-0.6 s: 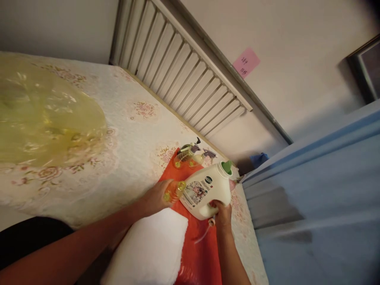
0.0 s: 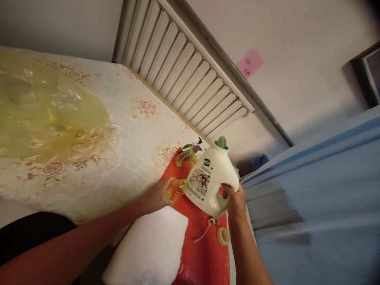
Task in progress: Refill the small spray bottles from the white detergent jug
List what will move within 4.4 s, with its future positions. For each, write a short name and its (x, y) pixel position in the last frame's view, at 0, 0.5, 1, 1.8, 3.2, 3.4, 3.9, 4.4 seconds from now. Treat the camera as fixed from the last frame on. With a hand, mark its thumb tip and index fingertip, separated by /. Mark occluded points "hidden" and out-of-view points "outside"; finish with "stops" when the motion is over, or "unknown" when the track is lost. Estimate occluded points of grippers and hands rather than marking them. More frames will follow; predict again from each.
white detergent jug: (211, 180) (226, 215) (227, 243) (225, 244) (228, 243) stops
right hand: (222, 184)/(226, 191) (241, 211)/(247, 218) (240, 237)/(241, 238) (234, 234)/(239, 237) (236, 228)/(239, 230) stops

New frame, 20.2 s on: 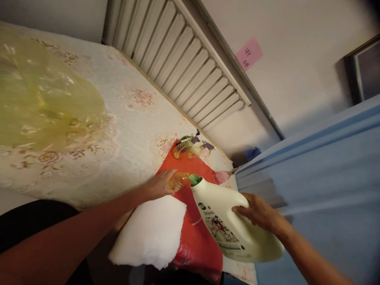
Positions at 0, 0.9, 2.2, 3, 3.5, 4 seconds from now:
white detergent jug: (231, 221) (231, 221) (231, 221) (231, 221) (226, 220) (222, 210)

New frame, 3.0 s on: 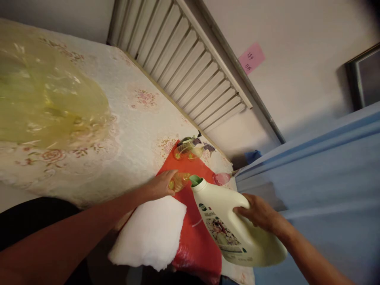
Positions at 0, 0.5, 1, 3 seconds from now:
white detergent jug: (232, 223) (227, 223) (223, 212) (208, 173)

